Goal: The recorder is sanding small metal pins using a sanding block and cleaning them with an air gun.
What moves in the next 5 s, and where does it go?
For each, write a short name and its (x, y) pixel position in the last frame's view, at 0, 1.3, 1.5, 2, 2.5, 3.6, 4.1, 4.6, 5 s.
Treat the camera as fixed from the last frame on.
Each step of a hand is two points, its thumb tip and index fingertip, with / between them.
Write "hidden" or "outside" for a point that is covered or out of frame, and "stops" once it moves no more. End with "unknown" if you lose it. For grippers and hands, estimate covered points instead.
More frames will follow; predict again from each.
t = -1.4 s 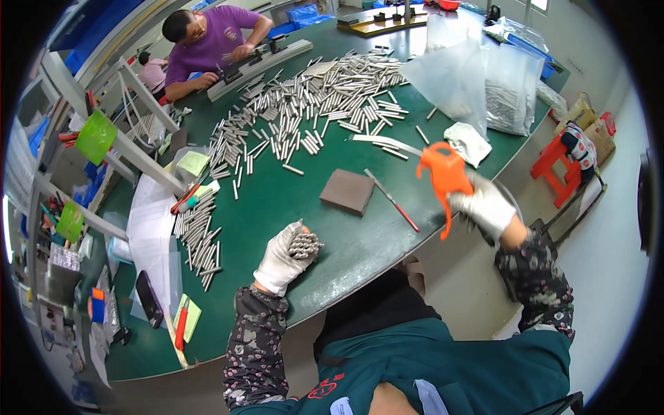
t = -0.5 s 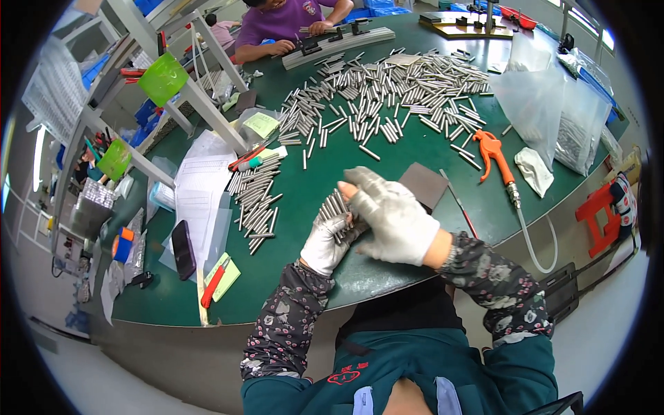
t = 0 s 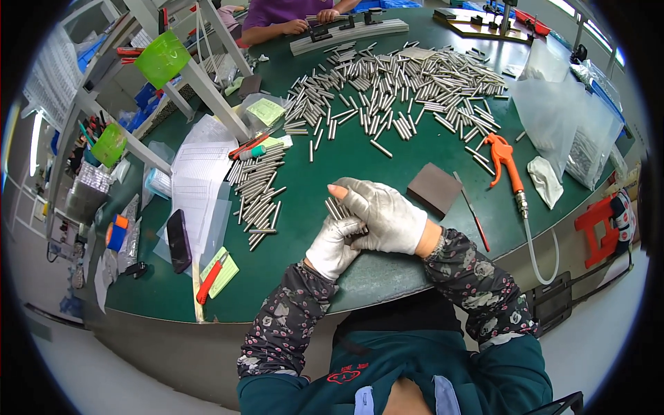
bundle of metal pins: (340, 211) (350, 209) (350, 209) (350, 207) (349, 207) (352, 212) (358, 210) (365, 206) (369, 195)
single metal pin: hidden hidden hidden hidden hidden hidden hidden (366, 192) (273, 229)
left hand: (358, 225)/(362, 199) (365, 223)/(352, 187) (363, 220)/(351, 188) (361, 223)/(351, 187) (362, 221)/(350, 186) (369, 229)/(362, 196) (374, 229)/(369, 194) (380, 226)/(373, 190) (382, 229)/(380, 197)
right hand: (350, 235)/(335, 190) (356, 218)/(353, 194) (357, 219)/(353, 195) (359, 215)/(355, 196) (359, 216)/(355, 199) (364, 201)/(360, 197) (371, 203)/(371, 198) (372, 183)/(374, 180) (278, 212)/(279, 210)

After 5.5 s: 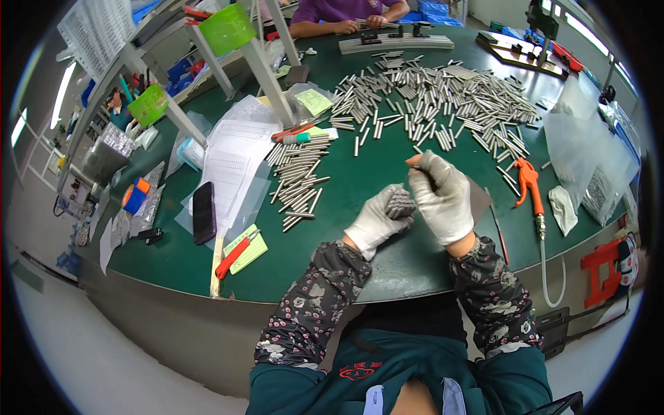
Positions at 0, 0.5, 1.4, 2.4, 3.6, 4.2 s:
bundle of metal pins: (400, 205) (391, 206) (390, 206) (387, 204) (411, 213) (430, 220)
left hand: (413, 224)/(408, 188) (400, 222)/(396, 190) (401, 223)/(398, 191) (397, 220)/(392, 189) (415, 231)/(417, 197) (428, 236)/(439, 207)
right hand: (410, 176)/(409, 169) (410, 201)/(401, 198) (409, 201)/(400, 198) (398, 209)/(396, 201) (339, 135)/(326, 131) (314, 126)/(315, 123)

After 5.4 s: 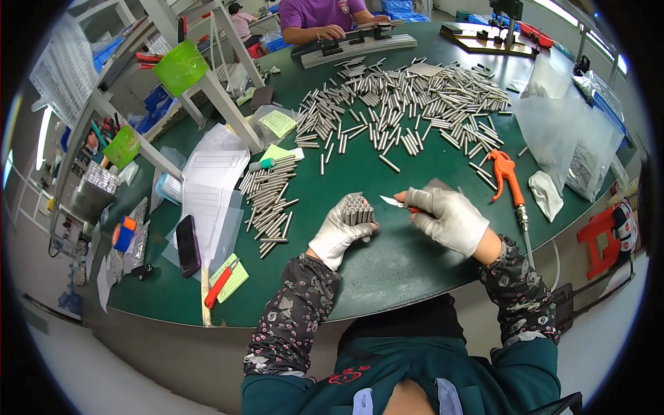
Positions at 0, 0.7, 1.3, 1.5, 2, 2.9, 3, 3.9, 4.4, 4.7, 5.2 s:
red utility knife with long blade: (411, 207) (396, 215) (385, 220) (384, 220) (384, 220) (377, 220) (377, 221) (382, 220) (381, 234) (390, 257) (412, 253)

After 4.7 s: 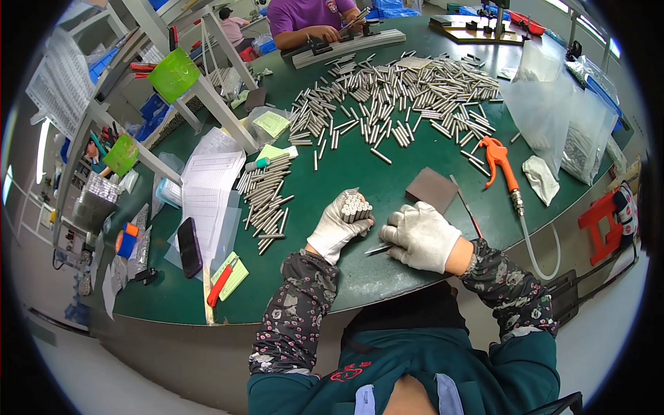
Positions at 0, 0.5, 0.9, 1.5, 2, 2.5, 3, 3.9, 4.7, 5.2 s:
red utility knife with long blade: (386, 248) (408, 242) stops
brown sanding block: (432, 189) (432, 189) (413, 185) (392, 152) (398, 161) hidden hidden hidden (361, 190) (362, 147)
right hand: (392, 243)/(383, 230) (385, 230)/(371, 195) (411, 209)/(406, 177) (386, 188)/(372, 166) (390, 192)/(384, 170) (365, 198)/(359, 193) (363, 200)/(358, 198) (362, 199)/(359, 195) (367, 209)/(348, 184) (366, 175)/(358, 154)

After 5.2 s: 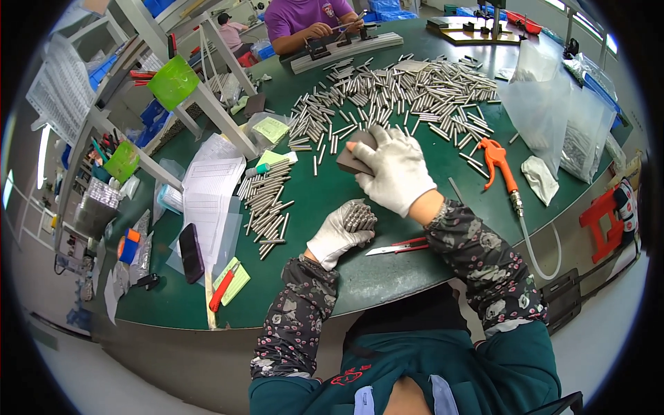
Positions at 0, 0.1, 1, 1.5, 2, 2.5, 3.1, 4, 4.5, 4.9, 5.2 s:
bundle of metal pins: (359, 218) (355, 214) (345, 213) (350, 217) (353, 213) (346, 209) (346, 211) (345, 213) (344, 227) (344, 217) (345, 218)
brown sanding block: (360, 153) (371, 168) (391, 188) (388, 187) (386, 185) (383, 183) (379, 151) (387, 178) (353, 196) (371, 163) (384, 163)
left hand: (373, 234)/(369, 204) (370, 232)/(365, 202) (365, 233)/(360, 202) (370, 231)/(363, 203) (369, 229)/(365, 201) (363, 225)/(358, 204) (362, 228)/(358, 201) (363, 229)/(356, 211) (364, 233)/(361, 205) (361, 236)/(359, 215) (361, 237)/(356, 216)
right hand: (365, 180)/(357, 159) (373, 187)/(368, 165) (357, 219)/(350, 201) (355, 208)/(353, 200) (360, 196)/(359, 187) (385, 214)/(377, 177) (376, 190)/(354, 158) (394, 199)/(380, 176) (372, 215)/(349, 189) (372, 201)/(346, 172) (385, 192)/(369, 166)

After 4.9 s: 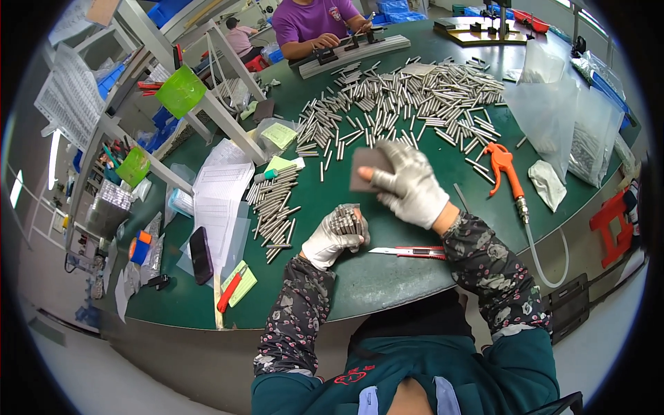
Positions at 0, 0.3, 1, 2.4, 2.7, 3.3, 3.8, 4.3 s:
bundle of metal pins: (348, 223) (349, 224) (353, 223) (361, 231) (359, 232) (357, 230) (357, 224) (365, 253)
brown sanding block: (372, 170) (387, 170) (399, 191) (395, 191) (391, 187) (411, 201) (417, 204) (417, 204)
left hand: (364, 242)/(363, 220) (364, 243)/(360, 222) (368, 242)/(362, 216) (373, 241)/(369, 216) (373, 244)/(370, 219) (371, 243)/(368, 218) (374, 240)/(367, 211) (383, 266)/(371, 232)
right hand: (374, 207)/(348, 179) (388, 198)/(372, 173) (368, 234)/(362, 205) (392, 207)/(395, 172) (391, 211)/(388, 178) (414, 218)/(413, 189) (403, 265)/(402, 239) (373, 262)/(374, 244)

